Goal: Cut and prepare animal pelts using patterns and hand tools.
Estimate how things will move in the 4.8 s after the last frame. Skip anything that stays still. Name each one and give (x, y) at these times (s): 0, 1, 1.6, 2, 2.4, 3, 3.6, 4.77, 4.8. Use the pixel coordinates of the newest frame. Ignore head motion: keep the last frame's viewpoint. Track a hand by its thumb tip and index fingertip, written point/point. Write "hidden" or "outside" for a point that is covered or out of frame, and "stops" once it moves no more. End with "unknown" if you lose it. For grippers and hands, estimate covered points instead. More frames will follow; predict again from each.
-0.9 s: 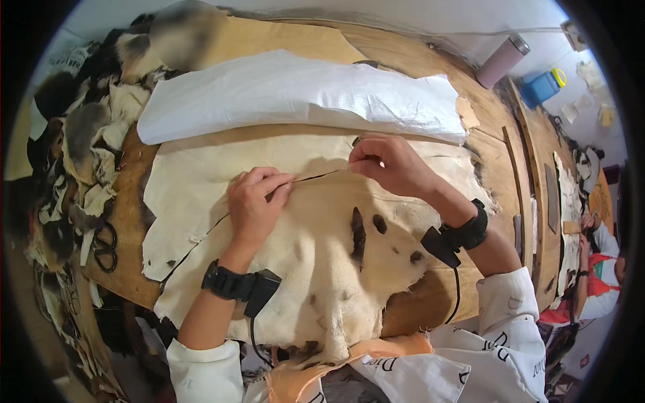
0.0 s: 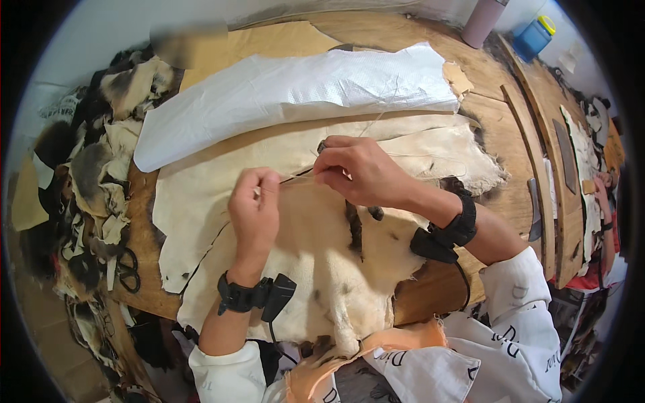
sewing needle with thread: (312, 177) (456, 135) (404, 130) (324, 190) (342, 214) (324, 219) (342, 188) (299, 224) (306, 204)
left hand: (270, 174)/(271, 175) (292, 177)/(296, 179) (262, 176)/(260, 163) (281, 191)/(279, 181) (283, 190)/(284, 177) (311, 225)/(312, 217) (284, 181)/(281, 180) (292, 204)/(293, 192) (303, 220)/(305, 205)
right hand: (326, 176)/(325, 171) (462, 132)/(467, 131) (405, 130)/(411, 124) (330, 188)/(336, 176) (353, 217)/(355, 211) (341, 235)/(337, 231) (356, 192)/(352, 189) (338, 237)/(323, 236) (331, 220)/(317, 218)

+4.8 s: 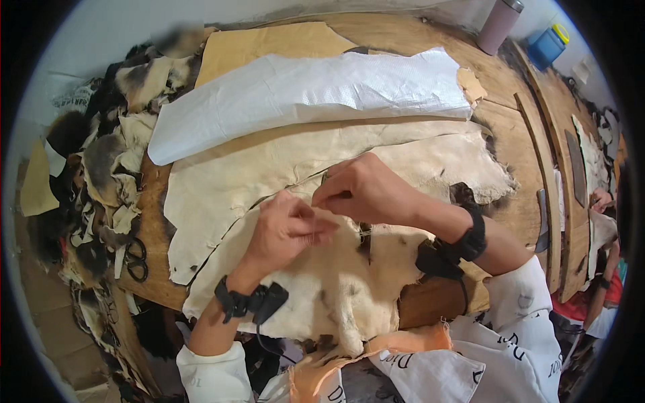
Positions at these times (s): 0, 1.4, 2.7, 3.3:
sewing needle with thread: (312, 206) (501, 132) (204, 249) (212, 259)
cream pelt with dark holes: (328, 257) (339, 254) (232, 306) (241, 299)
left hand: (309, 221)/(312, 206) (280, 185)/(280, 196) (210, 267)/(204, 261) (213, 270)/(209, 264)
right hand: (337, 223)/(323, 220) (509, 135)/(503, 114) (217, 244)/(212, 249) (224, 258)/(217, 255)

